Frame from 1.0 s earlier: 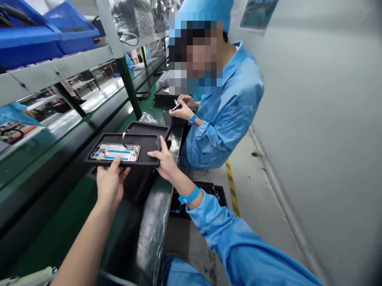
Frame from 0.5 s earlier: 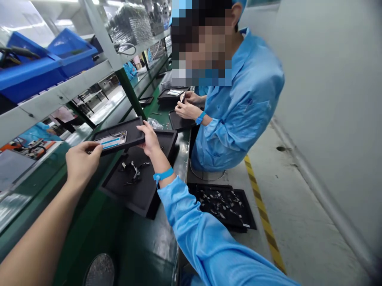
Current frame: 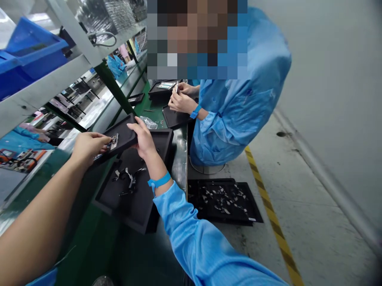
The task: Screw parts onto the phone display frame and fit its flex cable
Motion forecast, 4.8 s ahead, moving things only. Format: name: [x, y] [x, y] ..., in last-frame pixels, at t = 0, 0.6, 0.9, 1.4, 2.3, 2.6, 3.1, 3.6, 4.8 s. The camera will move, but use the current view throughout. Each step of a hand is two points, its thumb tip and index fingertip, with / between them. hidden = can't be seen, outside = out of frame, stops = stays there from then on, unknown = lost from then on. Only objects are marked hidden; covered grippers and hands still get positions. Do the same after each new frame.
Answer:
small black tray with phone display frame: [115, 141] [119, 140] [119, 138] [120, 138] [121, 135] [122, 135] [124, 133] [123, 136] [122, 141]
left hand: [112, 139]/[109, 141] [117, 136]/[113, 139] [117, 136]/[113, 139] [117, 134]/[113, 138] [108, 135]/[110, 136] [104, 142]/[118, 133] [107, 137]/[119, 130] [111, 142]/[119, 136] [111, 148]/[117, 140]
right hand: [127, 122]/[132, 116] [131, 121]/[135, 114] [132, 121]/[135, 114] [133, 120]/[135, 114] [136, 118]/[137, 113] [136, 117]/[139, 113] [139, 112]/[139, 111] [138, 111]/[140, 112] [133, 117]/[136, 114]

